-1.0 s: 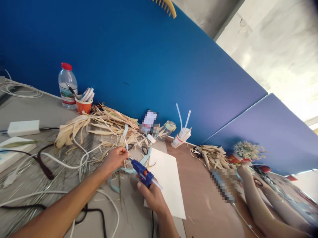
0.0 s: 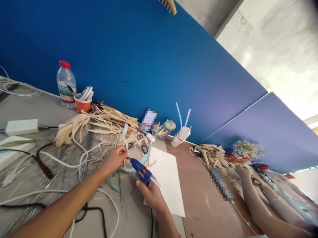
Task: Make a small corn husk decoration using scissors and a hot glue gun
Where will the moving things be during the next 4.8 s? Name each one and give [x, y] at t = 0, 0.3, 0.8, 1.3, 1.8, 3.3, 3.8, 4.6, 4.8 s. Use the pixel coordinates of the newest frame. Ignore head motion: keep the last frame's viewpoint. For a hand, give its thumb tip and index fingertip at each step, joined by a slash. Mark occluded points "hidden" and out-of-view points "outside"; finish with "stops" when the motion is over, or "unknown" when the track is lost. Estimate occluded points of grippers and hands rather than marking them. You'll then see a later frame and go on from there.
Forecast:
blue hot glue gun: [142, 173] [144, 173] [159, 170] [163, 172] stops
long light blue ribbon: [126, 170] [126, 170] [126, 170] [129, 169] [131, 165] [132, 168] [137, 165] [135, 168] [134, 165]
left hand: [131, 153]/[127, 155] [130, 151]/[127, 153] [131, 152]/[127, 154] [132, 151]/[127, 154] [133, 152]/[128, 155] [134, 158]/[130, 159] [137, 158]/[132, 159] [132, 151]/[129, 151] [134, 153]/[130, 153]
right hand: [139, 181]/[136, 175] [141, 183]/[138, 175] [161, 180]/[161, 175] [133, 171]/[130, 171] [137, 160]/[136, 154] [132, 164]/[132, 166] [141, 158]/[138, 161] [141, 146]/[143, 146] [136, 146]/[141, 143]

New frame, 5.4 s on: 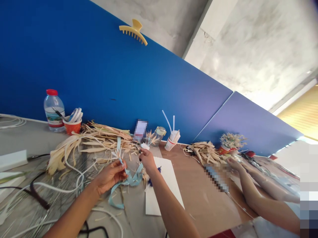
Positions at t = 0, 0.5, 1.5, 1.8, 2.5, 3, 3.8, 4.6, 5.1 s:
black-handled scissors: [141, 153] [155, 151] [164, 151] [161, 150] [150, 140] [149, 141] [150, 158] [158, 159] [160, 158]
small corn husk flower: [119, 157] [118, 160] [120, 158] [120, 158] [121, 158] [116, 154] [123, 157] [128, 157] [125, 161]
long light blue ribbon: [131, 178] [132, 177] [132, 177] [133, 177] [127, 179] [123, 180] [129, 181] [134, 178] [134, 179]
left hand: [127, 165]/[124, 166] [124, 165]/[125, 166] [127, 164]/[129, 163] [127, 164]/[129, 165] [126, 165]/[129, 166] [120, 159]/[120, 157] [130, 163]/[131, 162] [133, 167]/[134, 164] [136, 170]/[132, 171]
right hand: [139, 152]/[138, 150] [148, 155]/[147, 150] [158, 157]/[157, 157] [155, 155]/[152, 157] [147, 141]/[145, 143] [147, 141]/[146, 144] [139, 162]/[140, 156] [138, 167]/[143, 160] [140, 168]/[144, 161]

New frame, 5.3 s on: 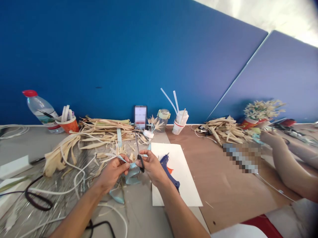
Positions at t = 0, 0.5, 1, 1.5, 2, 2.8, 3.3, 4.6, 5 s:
black-handled scissors: [139, 157] [138, 158] [140, 158] [137, 158] [140, 157] [154, 149] [141, 171] stops
small corn husk flower: [118, 155] [123, 151] [120, 154] [122, 151] [119, 157] [109, 158] [105, 150] [109, 152] [110, 152]
long light blue ribbon: [132, 174] [131, 174] [132, 172] [131, 172] [134, 173] [132, 171] [125, 176] stops
left hand: [131, 162]/[128, 162] [132, 163]/[130, 160] [129, 162]/[127, 164] [131, 165]/[130, 164] [129, 167]/[128, 169] [124, 160]/[129, 157] [117, 153]/[120, 151] [119, 155]/[123, 154] [120, 155]/[124, 155]
right hand: [136, 162]/[142, 153] [134, 163]/[140, 154] [135, 161]/[141, 153] [134, 162]/[138, 154] [136, 162]/[138, 154] [149, 150]/[152, 143] [146, 181]/[136, 174] [145, 182]/[138, 177] [144, 183]/[137, 178]

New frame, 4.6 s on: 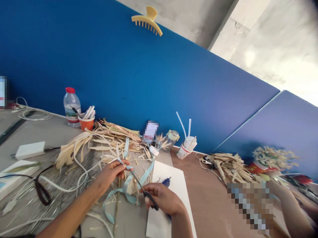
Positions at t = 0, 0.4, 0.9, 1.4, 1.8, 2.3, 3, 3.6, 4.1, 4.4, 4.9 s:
right hand: [146, 203]/[139, 194] [145, 203]/[138, 195] [143, 203]/[137, 196] [143, 203]/[137, 196] [142, 201]/[137, 194] [141, 201]/[135, 196] [142, 201]/[137, 194] [141, 200]/[135, 194] [138, 201]/[133, 195] [139, 203]/[134, 195] [139, 199]/[135, 193]

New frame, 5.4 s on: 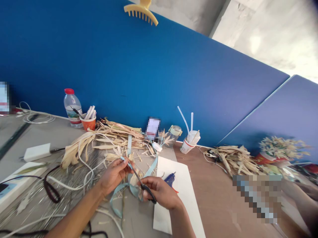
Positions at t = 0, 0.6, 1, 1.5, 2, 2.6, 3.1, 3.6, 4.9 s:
black-handled scissors: [141, 184] [139, 183] [139, 183] [139, 184] [139, 184] [140, 184] [140, 184] [139, 183] [149, 176]
left hand: [130, 161]/[130, 165] [131, 165]/[132, 168] [132, 166]/[133, 170] [132, 166]/[133, 169] [132, 168]/[134, 171] [132, 168]/[133, 171] [132, 167]/[131, 171] [133, 168]/[132, 171] [130, 164]/[131, 169]
right hand: [140, 195]/[137, 188] [141, 192]/[134, 187] [137, 193]/[134, 191] [136, 193]/[136, 192] [135, 191]/[136, 192] [135, 190]/[135, 192] [135, 192]/[136, 191] [134, 191]/[137, 192] [141, 178]/[143, 175]

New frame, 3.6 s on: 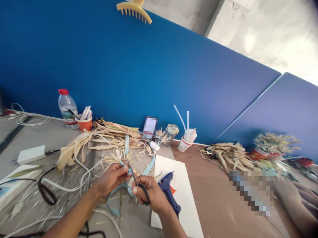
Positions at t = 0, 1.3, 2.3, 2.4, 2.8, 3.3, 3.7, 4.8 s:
black-handled scissors: [136, 182] [146, 175] [137, 179] [137, 178] [135, 179] [130, 183] [128, 185] [128, 185]
left hand: [129, 167]/[128, 171] [126, 164]/[128, 168] [127, 163]/[128, 161] [127, 163]/[127, 161] [126, 164]/[125, 162] [125, 164]/[125, 163] [127, 166]/[129, 163] [123, 165]/[125, 162]
right hand: [130, 190]/[133, 191] [138, 177]/[140, 174] [133, 185]/[138, 177] [133, 185]/[138, 177] [134, 182]/[140, 176] [133, 182]/[131, 171] [133, 167]/[130, 165] [151, 164]/[147, 163]

